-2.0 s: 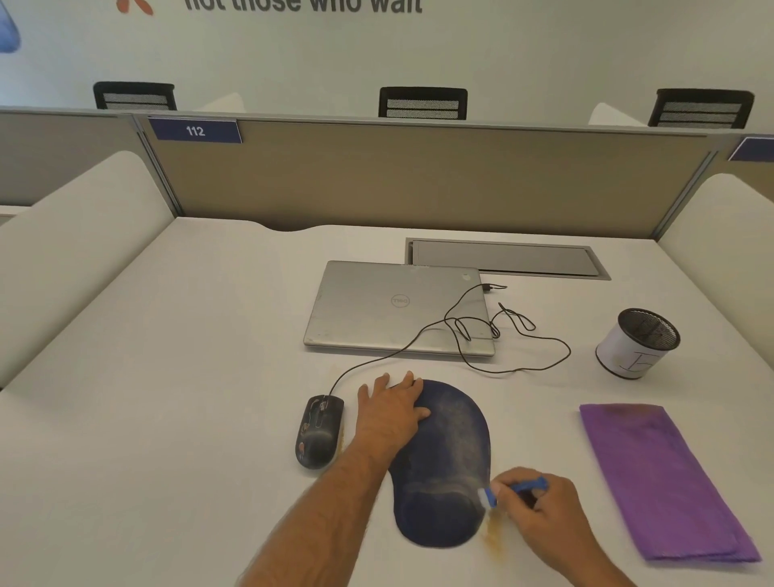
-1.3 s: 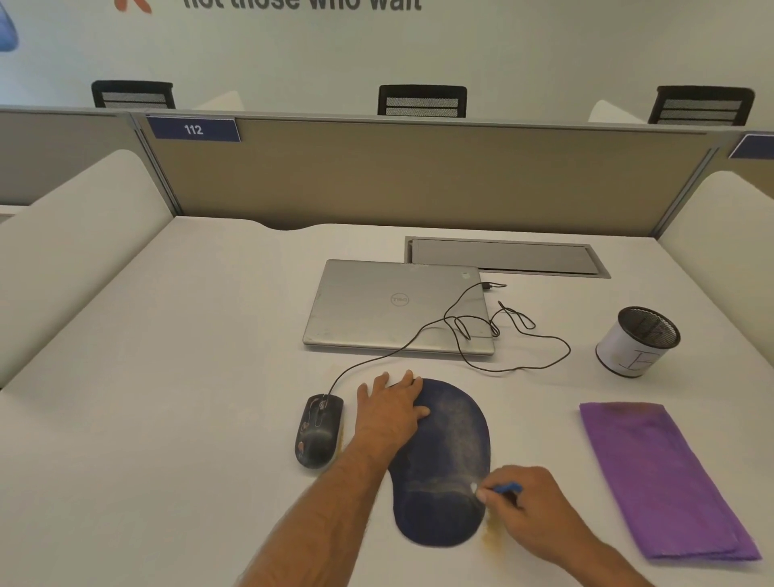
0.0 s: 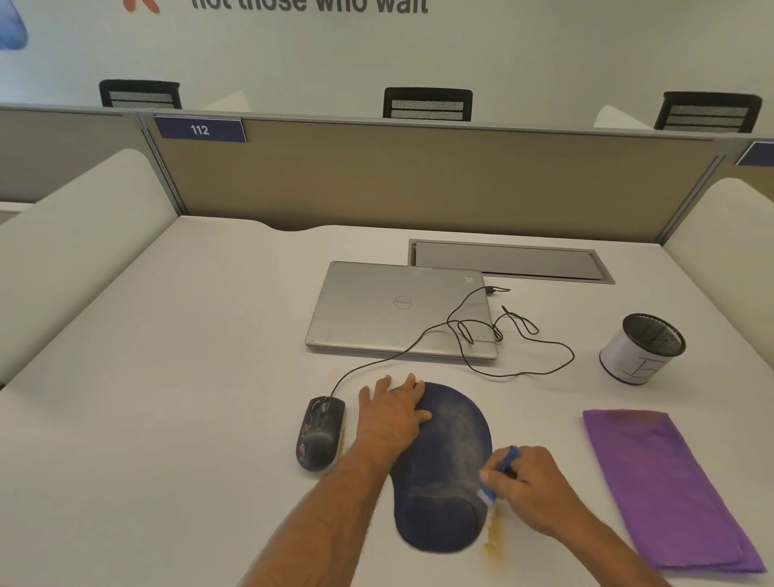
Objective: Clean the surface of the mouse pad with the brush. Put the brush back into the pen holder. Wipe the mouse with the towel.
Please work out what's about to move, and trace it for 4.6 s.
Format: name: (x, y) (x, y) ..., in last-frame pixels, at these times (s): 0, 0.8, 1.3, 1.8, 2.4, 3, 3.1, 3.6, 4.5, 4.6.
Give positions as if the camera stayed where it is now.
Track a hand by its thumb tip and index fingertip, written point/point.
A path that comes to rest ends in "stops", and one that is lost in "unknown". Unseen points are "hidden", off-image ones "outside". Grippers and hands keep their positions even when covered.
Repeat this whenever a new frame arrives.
small blue brush: (502, 471) (509, 464) (613, 382) (679, 313) hidden hidden hidden hidden hidden hidden
purple towel: (668, 490) (668, 490) (668, 490) (668, 490) (668, 490) (668, 490) (668, 490) (672, 484) (470, 410) (427, 409)
left hand: (426, 407)/(419, 375) (425, 407)/(420, 376) (499, 400)/(488, 357) (555, 405)/(525, 377) (551, 402)/(519, 375) (555, 398)/(533, 353) (555, 398)/(532, 353) (561, 401)/(531, 355) (330, 417)/(300, 392) (336, 441)/(300, 412)
right hand: (483, 471)/(485, 488) (492, 464)/(490, 479) (604, 374)/(596, 374) (674, 312)/(665, 312) (654, 342)/(643, 336) (655, 377)/(659, 364) (633, 410)/(641, 396) (618, 444)/(625, 424) (457, 372)/(437, 341) (414, 370)/(389, 342)

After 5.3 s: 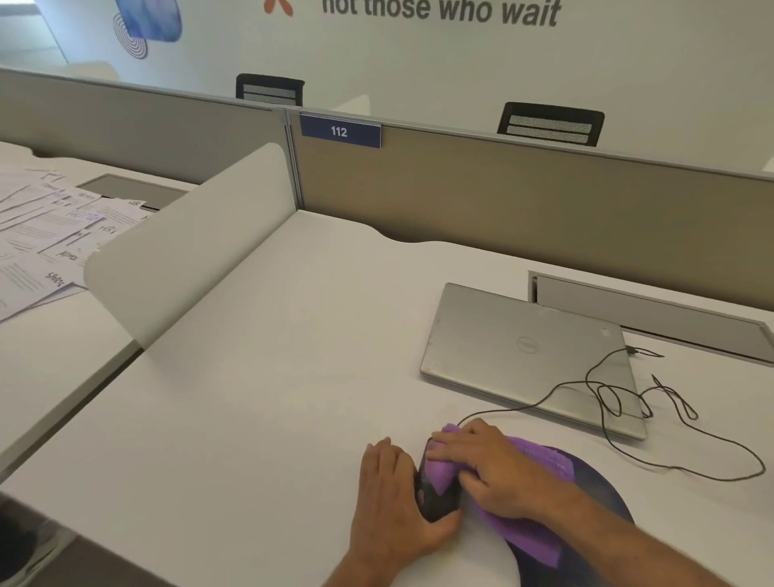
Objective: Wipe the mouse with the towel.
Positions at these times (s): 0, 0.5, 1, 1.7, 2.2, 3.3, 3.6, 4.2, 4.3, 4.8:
purple towel: (514, 496) (515, 491) (515, 492) (506, 484) (512, 490) (510, 492) (504, 472) (541, 541) (527, 534) (500, 532)
left hand: (456, 506)/(410, 478) (457, 504)/(412, 477) (457, 504)/(413, 480) (460, 508)/(415, 480) (459, 507)/(415, 482) (461, 503)/(418, 478) (461, 512)/(414, 483) (415, 454)/(446, 423) (412, 442)/(465, 425) (424, 450)/(465, 450)
right hand: (464, 466)/(425, 445) (457, 459)/(421, 442) (453, 465)/(416, 449) (453, 440)/(422, 437) (459, 444)/(425, 433) (452, 456)/(418, 445) (455, 434)/(430, 427) (497, 497)/(470, 455) (470, 535)/(448, 487) (435, 504)/(417, 462)

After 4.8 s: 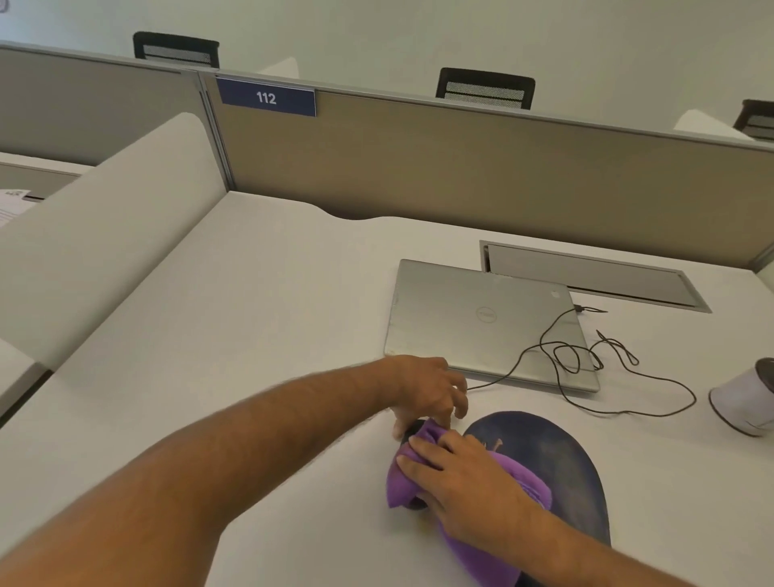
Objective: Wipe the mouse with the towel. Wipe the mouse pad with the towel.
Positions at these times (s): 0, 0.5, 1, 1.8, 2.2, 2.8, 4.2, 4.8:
purple towel: (478, 502) (473, 507) (479, 505) (502, 501) (490, 509) (668, 487) (593, 495) (585, 488)
black wired mouse: (415, 462) (414, 466) (415, 465) (415, 467) (417, 465) (443, 447) stops
left hand: (396, 435)/(436, 428) (394, 429)/(436, 427) (395, 430)/(444, 428) (394, 430)/(439, 426) (396, 430)/(446, 429) (416, 438)/(470, 412) (496, 499)/(476, 419) (495, 500)/(475, 419)
right hand: (415, 490)/(391, 450) (407, 489)/(381, 455) (433, 505)/(390, 469) (484, 571)/(426, 502) outside/(410, 531) (650, 425)/(639, 390) (540, 550)/(504, 504) (535, 541)/(500, 502)

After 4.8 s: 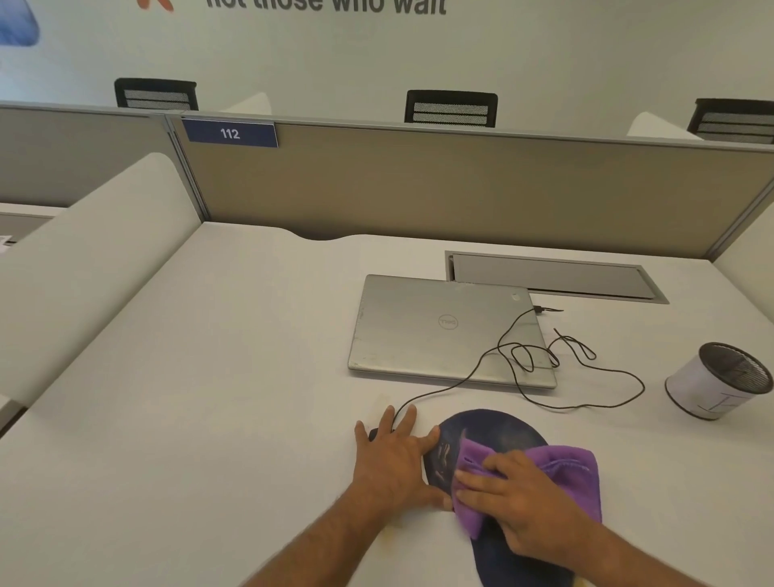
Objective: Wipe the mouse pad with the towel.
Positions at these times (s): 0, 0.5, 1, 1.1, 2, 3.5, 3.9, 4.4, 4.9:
purple towel: (537, 482) (535, 477) (537, 455) (528, 469) (519, 462) (529, 446) (527, 471) (532, 487) (533, 440)
left hand: (453, 500)/(435, 423) (452, 499)/(435, 423) (451, 499)/(435, 423) (452, 499)/(434, 423) (451, 500)/(434, 419) (452, 499)/(433, 416) (450, 502)/(435, 421) (435, 468)/(435, 421) (435, 467)/(434, 420)
right hand: (493, 538)/(457, 502) (494, 531)/(460, 500) (483, 481)/(455, 456) (487, 521)/(454, 489) (468, 497)/(439, 466) (475, 425)/(449, 404) (480, 511)/(447, 482) (488, 526)/(451, 509) (476, 442)/(445, 424)

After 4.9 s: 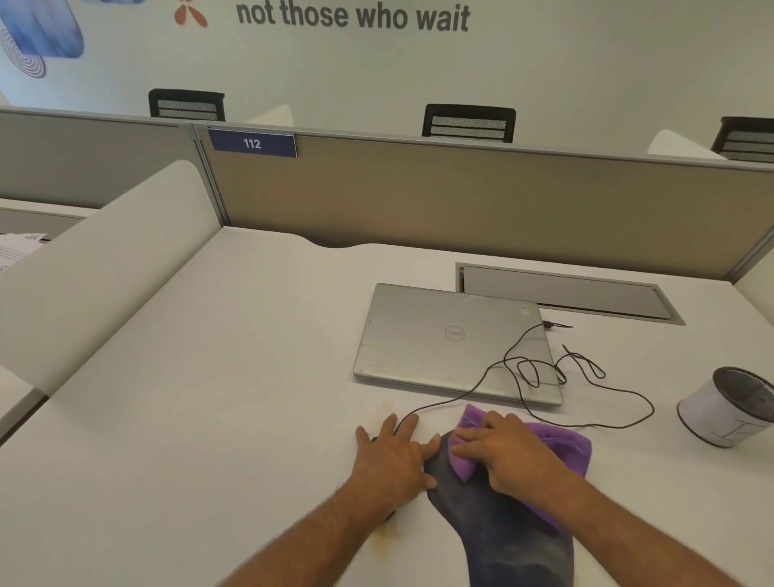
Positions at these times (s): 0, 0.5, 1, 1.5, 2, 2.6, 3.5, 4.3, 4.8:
purple towel: (535, 456) (615, 474) (621, 504) (546, 514) (669, 535) (600, 557) (679, 566) outside outside
left hand: (435, 478)/(436, 431) (436, 480)/(437, 431) (435, 479)/(437, 432) (436, 479)/(437, 432) (438, 479)/(437, 432) (437, 494)/(438, 434) stops
right hand: (477, 455)/(447, 436) (540, 459)/(507, 445) (552, 497)/(516, 469) (483, 519)/(450, 495) (587, 525)/(565, 529) (532, 564)/(488, 538) (597, 572)/(558, 556) outside outside

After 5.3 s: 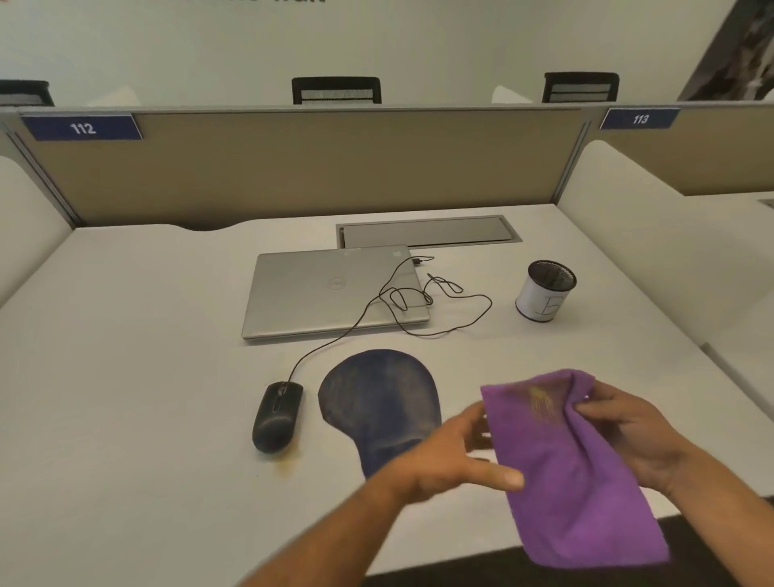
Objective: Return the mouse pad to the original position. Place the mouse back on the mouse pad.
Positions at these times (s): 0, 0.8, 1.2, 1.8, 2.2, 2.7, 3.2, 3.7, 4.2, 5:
purple towel: (573, 474) (590, 403) (593, 406) (606, 398) stops
dark blue mouse pad: (387, 415) (387, 415) (387, 415) (394, 415) (393, 417) (404, 411) (484, 403) (498, 404) (486, 397) (479, 394)
left hand: (523, 469)/(516, 407) (580, 393)/(573, 363) (577, 391)/(540, 363) (379, 399)/(351, 361) (365, 408)/(339, 361) (368, 404)/(348, 358) (429, 382)/(432, 362) (440, 385)/(442, 362) (426, 363)/(419, 340) (251, 363)/(236, 342)
right hand: (566, 413)/(543, 393) (614, 378)/(597, 365) (616, 368)/(621, 343) (414, 392)/(439, 359) (410, 402)/(427, 375) (436, 390)/(443, 364) (517, 387)/(511, 371) (525, 388)/(523, 372) (466, 355)/(473, 342) (250, 423)/(271, 374)

